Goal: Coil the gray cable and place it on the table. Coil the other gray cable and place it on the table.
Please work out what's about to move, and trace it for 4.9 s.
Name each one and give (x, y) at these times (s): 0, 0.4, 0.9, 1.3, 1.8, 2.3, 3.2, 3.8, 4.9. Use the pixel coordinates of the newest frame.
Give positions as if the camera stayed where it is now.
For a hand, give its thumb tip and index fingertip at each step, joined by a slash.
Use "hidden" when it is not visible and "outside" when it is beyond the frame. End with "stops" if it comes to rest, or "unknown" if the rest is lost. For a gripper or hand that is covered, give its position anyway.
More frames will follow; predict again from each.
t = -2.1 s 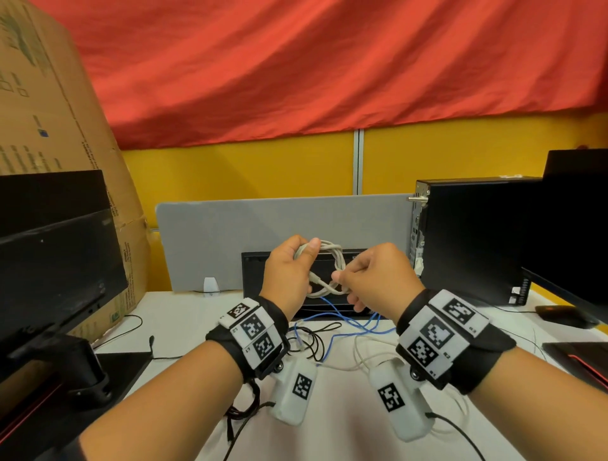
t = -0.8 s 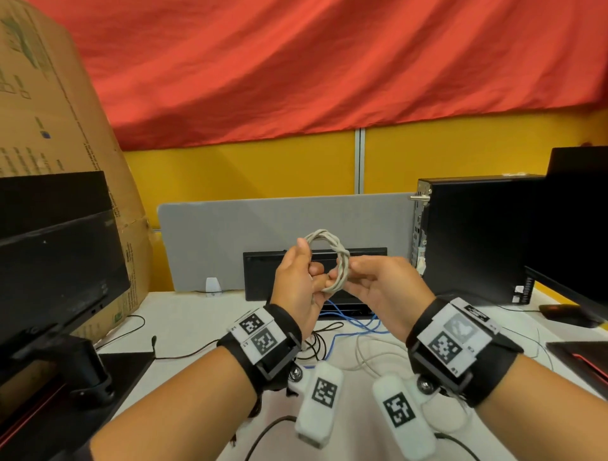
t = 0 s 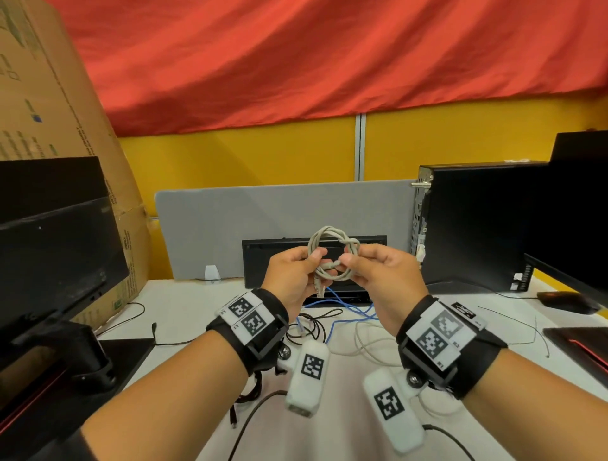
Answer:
gray network cable: (333, 255) (332, 259) (319, 272) (300, 283) (229, 327) (215, 386) (283, 384) stops
light gray USB cable: (371, 350) (371, 350) (371, 350) (371, 350) (371, 350) (371, 350) (411, 362) (430, 357) (411, 297)
left hand: (318, 253)/(327, 253) (322, 259)/(331, 262) (302, 264)/(312, 266) (296, 271)/(312, 277) (261, 294)/(263, 294) (233, 358)/(230, 355) (370, 352)/(372, 346) (417, 346)/(401, 324) (383, 227)/(393, 247)
right hand: (343, 259)/(343, 252) (348, 255)/(341, 247) (335, 296)/(326, 275) (321, 300)/(312, 286) (280, 309)/(278, 316) (278, 371)/(284, 374) (418, 360)/(424, 347) (427, 324)/(424, 332) (410, 234)/(398, 234)

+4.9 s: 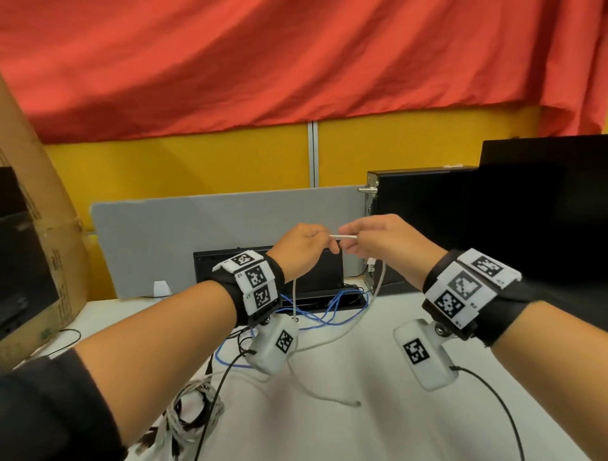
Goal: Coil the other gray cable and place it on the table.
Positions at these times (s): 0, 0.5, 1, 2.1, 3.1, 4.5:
light gray USB cable: (347, 304) (345, 258) (357, 242) (368, 243) (331, 322) (315, 318)
left hand: (326, 234)/(336, 253) (309, 225)/(313, 233) (264, 220)/(266, 230) (273, 255)/(278, 270) (313, 310)/(336, 292) (311, 328)/(334, 325)
right hand: (350, 240)/(338, 240) (370, 211)/(371, 225) (383, 240)/(382, 253) (384, 237)/(383, 250) (329, 283)/(337, 306) (323, 282)/(326, 295)

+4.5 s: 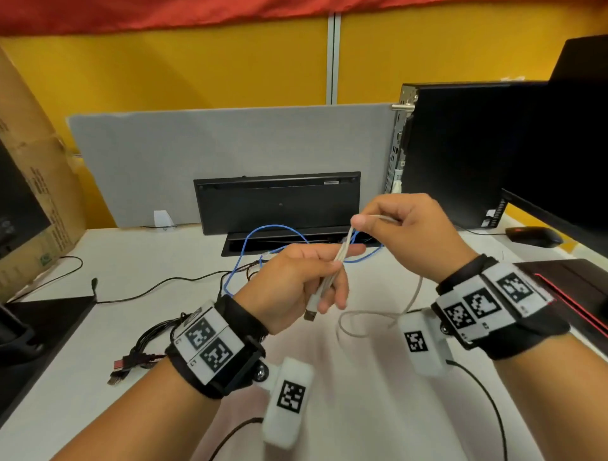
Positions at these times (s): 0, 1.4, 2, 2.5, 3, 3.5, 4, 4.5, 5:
light gray USB cable: (351, 257) (351, 259) (326, 278) (328, 308) (320, 308) (316, 299) (310, 303) (317, 298) (316, 295)
left hand: (336, 267)/(361, 264) (341, 271)/(347, 284) (306, 265)/(304, 292) (318, 280)/(314, 306) (302, 273)/(308, 295) (287, 266)/(294, 290) (282, 270)/(288, 291) (290, 261)/(297, 284) (288, 258)/(302, 284)
right hand: (353, 214)/(355, 229) (377, 234)/(361, 238) (342, 272)/(330, 243) (342, 284)/(333, 290) (321, 285)/(322, 299) (355, 268)/(342, 280) (352, 278)/(347, 280) (334, 291)/(321, 292) (330, 292)/(320, 302)

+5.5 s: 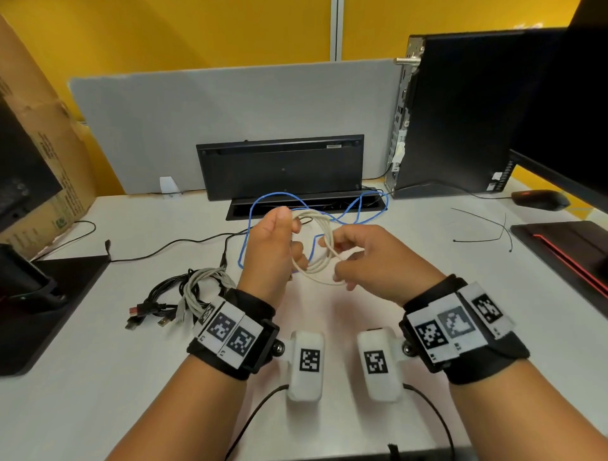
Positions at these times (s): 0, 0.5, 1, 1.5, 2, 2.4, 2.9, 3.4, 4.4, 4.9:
light gray USB cable: (314, 247) (308, 240) (306, 229) (326, 231) (327, 249) (332, 250) (336, 255) (321, 245) (318, 238) (315, 236)
left hand: (284, 211)/(295, 231) (271, 213)/(284, 229) (275, 218)/(292, 229) (303, 231)/(319, 226) (319, 204)/(324, 232) (322, 212)/(329, 234) (321, 219)/(328, 240) (298, 212)/(306, 232) (290, 211)/(301, 226) (288, 215)/(302, 227)
right hand: (337, 267)/(320, 251) (352, 240)/(352, 237) (336, 237)/(317, 232) (343, 224)/(337, 241) (337, 235)/(327, 241) (344, 235)/(336, 228) (342, 233)/(343, 210) (343, 248)/(338, 243) (337, 239)/(329, 233) (319, 242)/(320, 235)

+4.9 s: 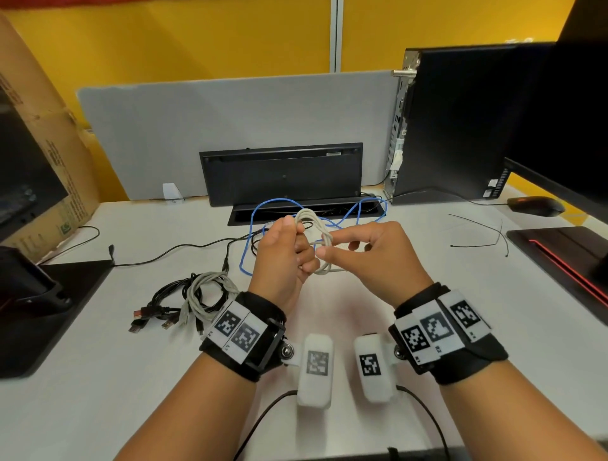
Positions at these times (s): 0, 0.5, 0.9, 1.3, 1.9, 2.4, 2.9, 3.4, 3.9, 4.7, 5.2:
light gray USB cable: (315, 240) (326, 244) (337, 242) (335, 242) (319, 232) (328, 230) (329, 227) (326, 227) (315, 229) (219, 262) (219, 307)
left hand: (290, 220)/(303, 232) (304, 224)/(319, 235) (313, 239)/(324, 244) (312, 239)/(322, 246) (295, 232)/(303, 237) (314, 237)/(325, 242) (313, 238)/(321, 243) (310, 240)/(319, 241) (301, 235)/(309, 230) (217, 250)/(214, 251) (225, 290)/(221, 280)
right hand: (320, 246)/(321, 239) (338, 237)/(341, 192) (351, 234)/(352, 190) (341, 241)/(339, 211) (354, 247)/(353, 246) (357, 240)/(351, 238) (343, 235)/(353, 221) (344, 237)/(337, 221) (329, 236)/(315, 223) (244, 266)/(247, 266) (276, 275)/(275, 268)

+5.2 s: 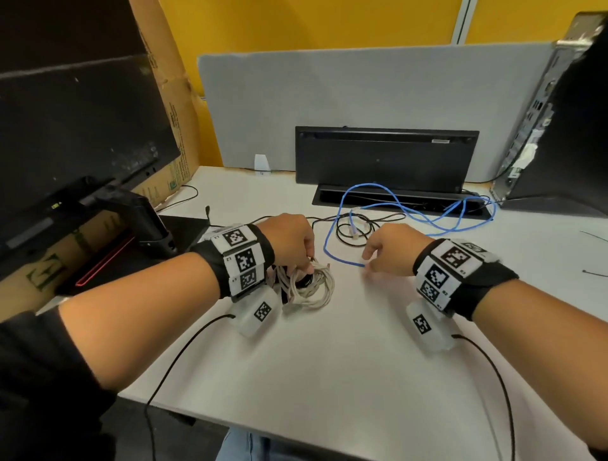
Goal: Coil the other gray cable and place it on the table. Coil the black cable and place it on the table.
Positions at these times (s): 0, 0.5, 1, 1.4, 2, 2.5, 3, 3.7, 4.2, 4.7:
thin black cable: (355, 229) (355, 229) (374, 216) (435, 128) (420, 94) (458, 98) (512, 76) (542, 95) (484, 94) (413, 94)
blue network cable: (399, 217) (402, 219) (420, 240) stops
left hand: (313, 269)/(310, 259) (337, 227)/(328, 229) (376, 204)/(380, 184) (419, 130)/(414, 136) (376, 91)/(369, 83) (447, 91)/(431, 85) (427, 106)/(423, 102) (413, 78)/(414, 89) (423, 69)/(431, 75) (367, 37)/(371, 41)
right hand: (366, 265)/(363, 257) (381, 266)/(385, 266) (391, 202)/(381, 203) (475, 114)/(454, 109) (549, 77)/(548, 56) (472, 103)/(466, 114) (562, 38)/(539, 48) (575, 62)/(565, 63) (562, 102)/(543, 117) (556, 173)/(559, 176)

